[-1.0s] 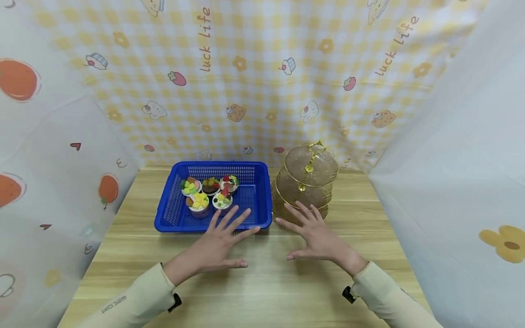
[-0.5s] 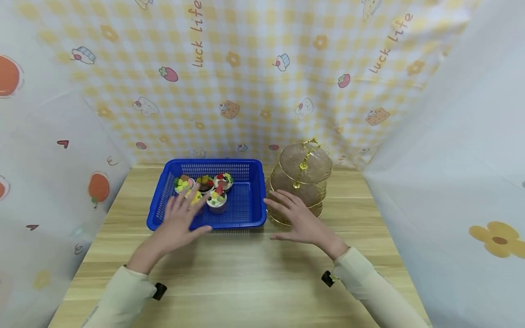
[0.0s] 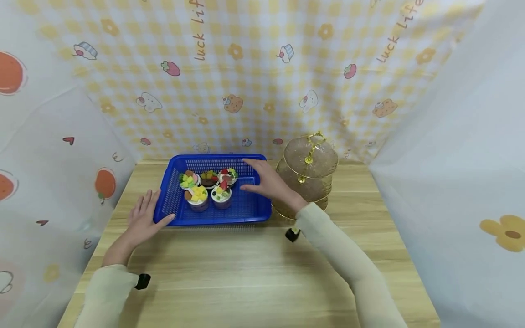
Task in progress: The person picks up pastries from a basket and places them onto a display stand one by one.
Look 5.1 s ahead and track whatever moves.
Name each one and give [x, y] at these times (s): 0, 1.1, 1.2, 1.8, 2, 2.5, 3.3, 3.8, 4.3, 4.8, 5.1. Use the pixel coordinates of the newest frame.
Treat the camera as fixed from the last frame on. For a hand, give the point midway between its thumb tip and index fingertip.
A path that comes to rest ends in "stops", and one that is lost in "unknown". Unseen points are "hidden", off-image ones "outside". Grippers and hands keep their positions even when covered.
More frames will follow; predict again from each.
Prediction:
white cream cupcake with strawberry, kiwi and pink wafer: [227, 177] [227, 177] [227, 177] [226, 175] [227, 174] [226, 175] [228, 174] [228, 172] [228, 160] [230, 154] [235, 153]
right hand: [238, 175] [226, 167] [226, 169] [225, 173] [225, 173] [225, 173] [226, 174] [226, 171] [223, 159] [225, 153] [231, 152]

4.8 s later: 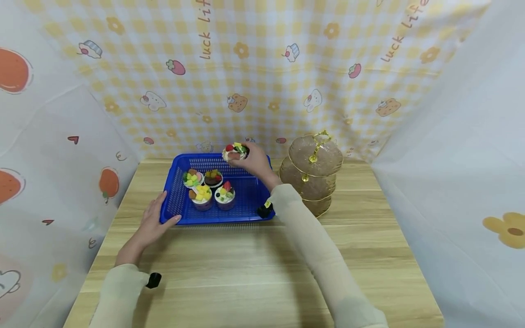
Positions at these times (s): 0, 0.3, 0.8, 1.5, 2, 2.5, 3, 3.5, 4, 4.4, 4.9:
white cream cupcake with strawberry, kiwi and pink wafer: [235, 153] [241, 152] [265, 155] [312, 156] stops
right hand: [229, 152] [236, 151] [260, 156] [309, 158] [310, 159] [308, 159] [309, 161] [317, 165] [248, 175] [211, 151] [210, 157]

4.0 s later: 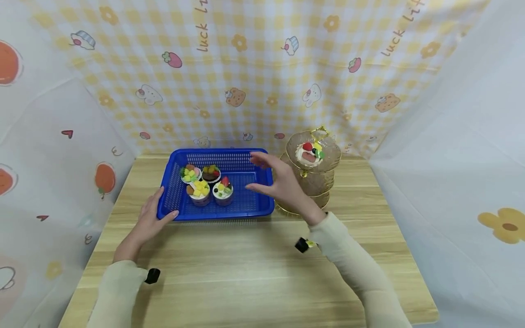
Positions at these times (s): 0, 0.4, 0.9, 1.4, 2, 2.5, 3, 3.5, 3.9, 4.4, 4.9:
chocolate cupcake with fruit topping: [211, 173] [211, 173] [211, 173] [211, 173] [211, 173] [211, 171] [211, 171] [211, 171] [211, 171] [208, 163] [204, 154]
right hand: [246, 171] [209, 147] [207, 153] [210, 164] [210, 171] [209, 173] [209, 174] [209, 174] [209, 172] [205, 164] [200, 156]

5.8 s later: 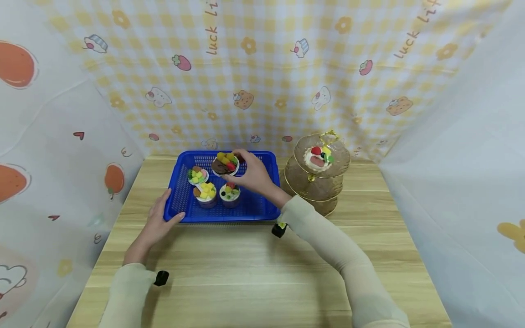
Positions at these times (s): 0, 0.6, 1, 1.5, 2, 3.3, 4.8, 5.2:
chocolate cupcake with fruit topping: [226, 165] [262, 183] [311, 188] [359, 165] [350, 152] [342, 151] stops
right hand: [223, 166] [260, 183] [311, 188] [357, 167] [349, 153] [341, 152] [302, 194] [262, 182]

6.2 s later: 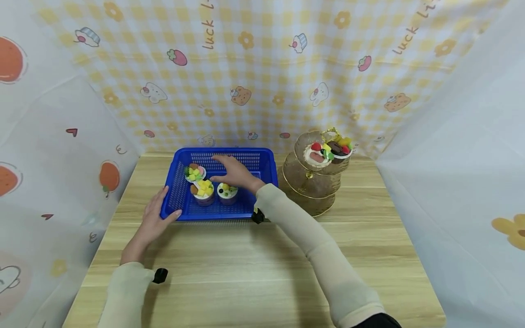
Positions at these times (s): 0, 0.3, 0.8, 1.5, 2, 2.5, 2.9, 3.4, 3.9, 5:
pink cupcake with green and yellow fruit: [194, 173] [194, 173] [194, 173] [194, 173] [197, 173] [196, 173] [197, 170] [196, 163] [197, 160] [248, 180]
right hand: [206, 168] [202, 168] [198, 168] [197, 172] [196, 176] [193, 177] [194, 174] [192, 165] [193, 162] [245, 182]

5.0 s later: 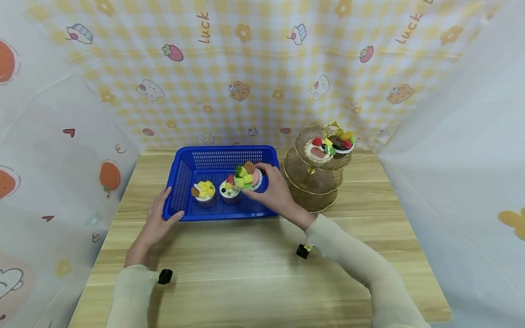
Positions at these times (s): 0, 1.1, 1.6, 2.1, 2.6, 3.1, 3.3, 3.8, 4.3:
pink cupcake with green and yellow fruit: [248, 178] [303, 184] [307, 177] stops
right hand: [245, 179] [303, 188] [306, 180] [306, 175] [304, 176] [305, 177] [306, 179] [314, 184] [292, 189]

